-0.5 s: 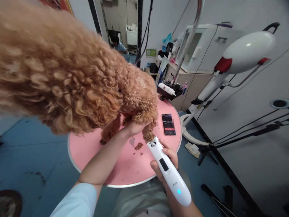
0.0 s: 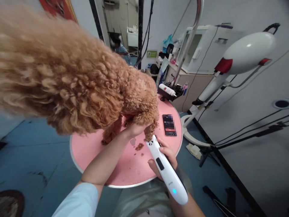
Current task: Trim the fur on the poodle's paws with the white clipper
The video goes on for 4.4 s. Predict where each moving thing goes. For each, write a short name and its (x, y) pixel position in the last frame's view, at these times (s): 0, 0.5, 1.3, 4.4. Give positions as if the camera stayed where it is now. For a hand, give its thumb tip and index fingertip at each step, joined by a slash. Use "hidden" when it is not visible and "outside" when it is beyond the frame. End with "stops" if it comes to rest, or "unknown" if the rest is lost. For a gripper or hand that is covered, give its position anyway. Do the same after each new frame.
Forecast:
white electric clipper: (166, 169) (177, 163) (180, 155) (152, 147)
right hand: (151, 162)/(161, 151) (162, 158)/(168, 147) (167, 154)/(169, 143) (171, 134)/(172, 128)

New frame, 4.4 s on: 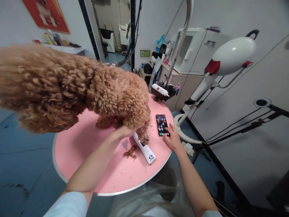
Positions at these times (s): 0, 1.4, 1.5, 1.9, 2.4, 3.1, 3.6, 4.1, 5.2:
brown poodle: (99, 92) (97, 86) (96, 86) (97, 85) (96, 84) (95, 83) (97, 82) stops
left hand: (145, 122)/(144, 117) (145, 121)/(144, 116) (143, 121)/(142, 115) (144, 123)/(144, 115) (144, 122)/(143, 115) (142, 119)/(141, 114) (140, 120)/(140, 114) (140, 119)/(139, 113) (142, 119)/(142, 112)
right hand: (164, 134)/(165, 129) (167, 129)/(166, 127) (167, 129)/(165, 128) (171, 129)/(167, 129) (171, 129)/(167, 129) (169, 129)/(166, 129) (171, 125)/(166, 127) (169, 127)/(165, 128) (159, 138)/(158, 136)

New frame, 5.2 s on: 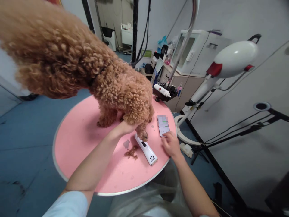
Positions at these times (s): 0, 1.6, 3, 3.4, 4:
white electric clipper: (146, 149) (151, 191) (142, 191) (145, 186) (142, 184)
brown poodle: (103, 78) (107, 76) (110, 77) (111, 77) (113, 78)
left hand: (145, 117)/(144, 111) (148, 115)/(152, 114) (148, 114)/(154, 116) (148, 114)/(156, 117) (146, 113)/(151, 109)
right hand: (161, 138)/(160, 135) (138, 173)/(147, 168) (138, 171)/(135, 168) (139, 169)/(143, 169) (137, 163)/(146, 164)

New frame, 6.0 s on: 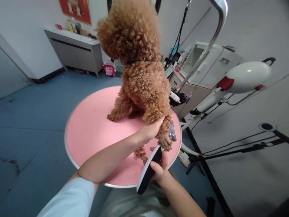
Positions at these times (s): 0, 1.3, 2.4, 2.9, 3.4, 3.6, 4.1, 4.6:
white electric clipper: (149, 169) hidden (169, 186) (165, 183) (164, 181) (164, 179) (189, 181) (177, 169)
left hand: (165, 113)/(169, 120) (170, 120)/(170, 116) stops

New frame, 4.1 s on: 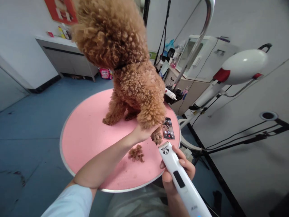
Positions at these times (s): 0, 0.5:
white electric clipper: (183, 182) (171, 170)
right hand: (164, 174)/(179, 161) (153, 161)/(171, 150)

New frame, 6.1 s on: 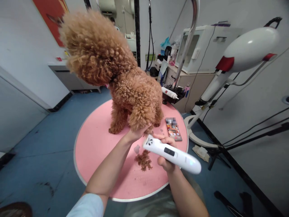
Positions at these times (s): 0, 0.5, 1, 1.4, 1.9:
white electric clipper: (173, 154) (160, 136) (146, 151) (172, 134) (162, 134)
brown poodle: (124, 84) (124, 90) (124, 95) (121, 95) (119, 91)
right hand: (161, 161)/(162, 145) (155, 135)/(151, 134) (145, 155)/(148, 151) (164, 133)/(162, 131) (151, 137)/(154, 131)

